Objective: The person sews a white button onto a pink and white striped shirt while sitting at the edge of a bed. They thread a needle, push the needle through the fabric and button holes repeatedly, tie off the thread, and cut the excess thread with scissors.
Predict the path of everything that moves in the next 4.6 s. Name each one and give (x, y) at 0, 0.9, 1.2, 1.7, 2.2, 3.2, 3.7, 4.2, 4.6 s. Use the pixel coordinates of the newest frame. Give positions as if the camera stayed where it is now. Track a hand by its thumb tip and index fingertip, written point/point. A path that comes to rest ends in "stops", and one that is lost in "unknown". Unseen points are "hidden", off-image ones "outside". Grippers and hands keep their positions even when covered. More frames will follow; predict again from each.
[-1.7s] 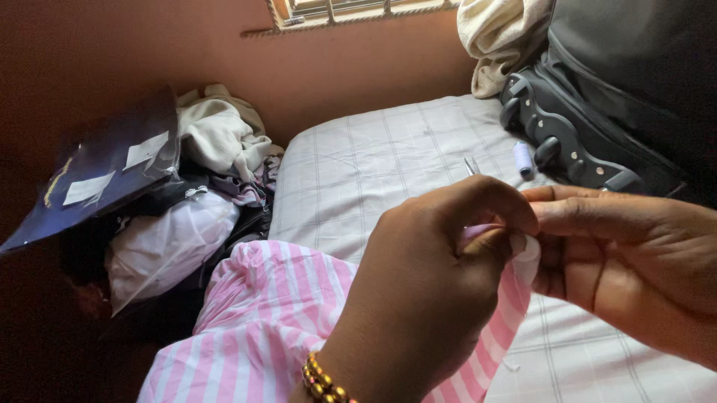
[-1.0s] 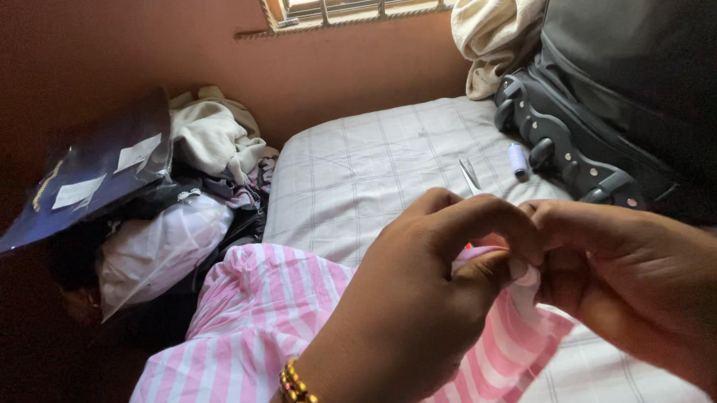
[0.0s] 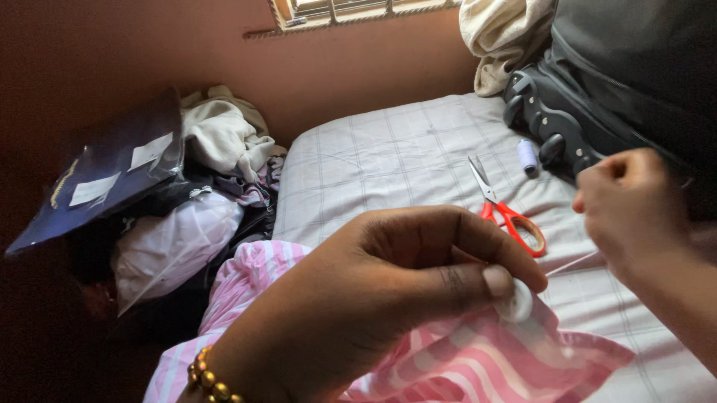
pink and white striped shirt: (448, 364) (456, 369) (453, 352) (448, 328) (464, 332) (452, 320) (456, 320) (472, 319) (477, 318)
white button: (514, 301) (517, 298) (524, 264) (470, 230) (491, 242) (467, 227) (469, 215) (482, 215) (494, 215)
sewing needle with thread: hidden hidden hidden (508, 206) (496, 214) hidden hidden hidden hidden
left hand: (501, 282)/(530, 280) (504, 274)/(535, 287) (503, 243)/(532, 249) (465, 222)/(484, 228) (473, 236)/(478, 237) (452, 216)/(468, 225) (451, 208)/(468, 219) (450, 213)/(475, 213) (467, 212)/(484, 215)
right hand: (589, 180)/(590, 184) (596, 192)/(607, 192) (542, 145)/(547, 146) (534, 221)/(509, 226) (515, 228)/(483, 234) (497, 244)/(471, 243) (514, 238)/(495, 231) (524, 230)/(504, 206) (521, 236)/(512, 210)

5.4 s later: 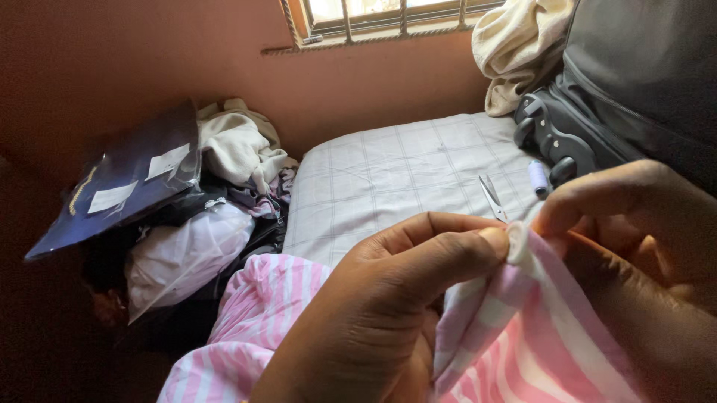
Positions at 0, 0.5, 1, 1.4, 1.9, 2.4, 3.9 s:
pink and white striped shirt: (504, 347) (503, 347) (510, 346) (513, 343) (498, 332) (495, 356) (496, 362)
white button: (515, 243) (514, 240) (513, 246) (520, 247) (492, 219) (517, 255) (509, 290)
left hand: (492, 239)/(504, 236) (490, 235)/(507, 238) (491, 247)/(508, 242) (497, 251)/(498, 242) (464, 220)/(484, 210) (491, 241)/(504, 241) (518, 289)/(522, 279)
right hand: (551, 250)/(546, 221) (547, 257)/(529, 230) (552, 266)/(551, 235) (550, 260)/(551, 240) (559, 234)/(541, 207) (559, 275)/(507, 224) (567, 260)/(544, 255)

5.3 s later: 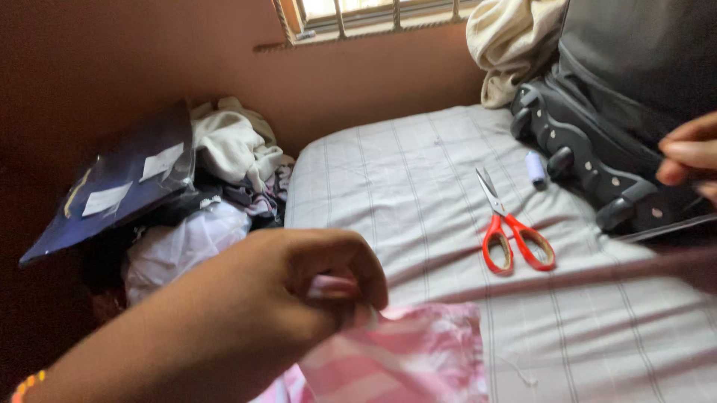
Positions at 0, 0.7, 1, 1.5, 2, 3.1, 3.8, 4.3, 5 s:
pink and white striped shirt: (387, 364) (286, 283) (474, 289) (469, 281) (295, 274) (292, 269) (302, 282) (298, 273) (299, 273)
white button: (371, 317) (556, 274) (496, 215) (486, 219) (509, 220) (531, 212) (536, 215) (516, 208) (520, 211)
left hand: (363, 316)/(383, 315) (545, 268)/(559, 256) (491, 213)/(500, 217) (476, 209)/(488, 215) (496, 206)/(507, 211) (507, 191)/(524, 197) (518, 196)/(526, 207) (499, 208)/(503, 197) (497, 200)/(501, 199)
right hand: (655, 135)/(651, 138) (529, 168)/(527, 169) (523, 244)/(504, 239) (545, 257)/(534, 240) (553, 243)/(555, 220) (551, 263)/(535, 239) (537, 266)/(522, 244) (532, 268)/(517, 244) (535, 274)/(521, 249)

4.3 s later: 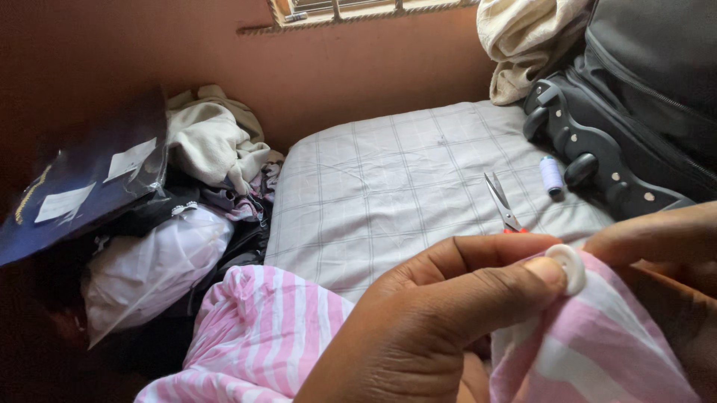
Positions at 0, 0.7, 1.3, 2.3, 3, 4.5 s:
pink and white striped shirt: (280, 341) (282, 340) (280, 339) (290, 337) (280, 336) (264, 337)
white button: (566, 270) (570, 273) (578, 290) (572, 305) (505, 305) (547, 288)
left hand: (546, 272)/(543, 248) (543, 260)/(539, 249) (539, 283)/(541, 268) (535, 289)/(560, 287) (486, 300)/(492, 273) (511, 275)/(516, 254)
right hand: (562, 318)/(540, 284) (565, 326)/(545, 290) (567, 332)/(548, 293) (590, 348)/(569, 302) (604, 366)/(559, 319) (596, 344)/(571, 323)

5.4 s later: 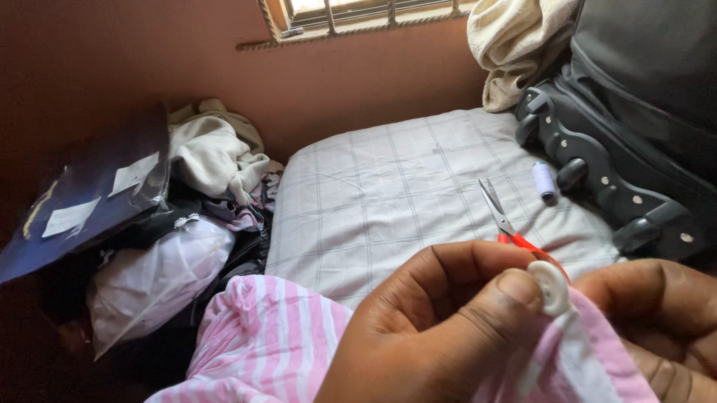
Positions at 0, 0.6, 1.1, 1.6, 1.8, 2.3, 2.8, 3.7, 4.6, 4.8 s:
white button: (548, 288) (552, 288) (540, 286) (528, 278) (529, 283) (558, 291) (579, 300) (546, 282) (545, 278) (535, 293)
sewing needle with thread: hidden hidden hidden hidden hidden hidden (571, 304) (541, 284) hidden hidden
left hand: (518, 283)/(524, 274) (517, 282)/(539, 275) (499, 254)/(527, 254) (481, 253)/(512, 250) (482, 258)/(513, 257) (527, 285)/(536, 285) (539, 289)/(553, 296) (509, 284)/(534, 287) (521, 283)/(542, 289) (504, 297)/(536, 298)
right hand: (580, 326)/(570, 297) (580, 317)/(571, 287) (579, 314)/(572, 284) (584, 313)/(577, 284) (582, 315)/(574, 286) (586, 324)/(578, 294) (584, 322)/(577, 290) (581, 321)/(577, 289) (586, 319)/(585, 285) (584, 321)/(576, 288)

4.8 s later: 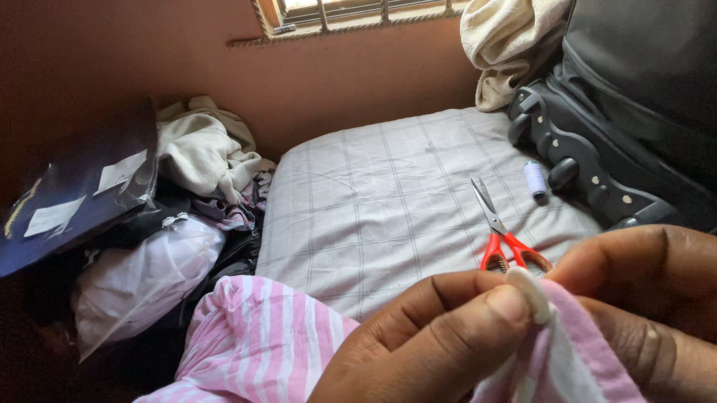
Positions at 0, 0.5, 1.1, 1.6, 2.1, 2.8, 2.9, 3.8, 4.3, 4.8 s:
pink and white striped shirt: (274, 341) (258, 343) (246, 344) (250, 340) (259, 344) (386, 322) (258, 318) (287, 313) (247, 305) (416, 315)
white button: (529, 294) (503, 276) (487, 294) outside hidden hidden hidden hidden (444, 283) (449, 269)
sewing needle with thread: hidden hidden (591, 242) (587, 177) hidden hidden hidden (488, 207) (509, 207) hidden
left hand: (498, 299)/(530, 299) (469, 280)/(497, 277) (476, 294)/(471, 291) outside outside (416, 228)/(426, 229) (423, 248)/(436, 242) (434, 242)/(435, 233) (440, 284)/(448, 289) (429, 257)/(443, 261)
right hand: (577, 321)/(570, 288) (581, 342)/(558, 313) (613, 287)/(598, 287) (595, 204)/(579, 221) (576, 141)/(584, 143) (503, 193)/(502, 192) (487, 211)/(489, 213) (514, 222)/(512, 225) (539, 227)/(539, 235) (494, 287)/(485, 273)

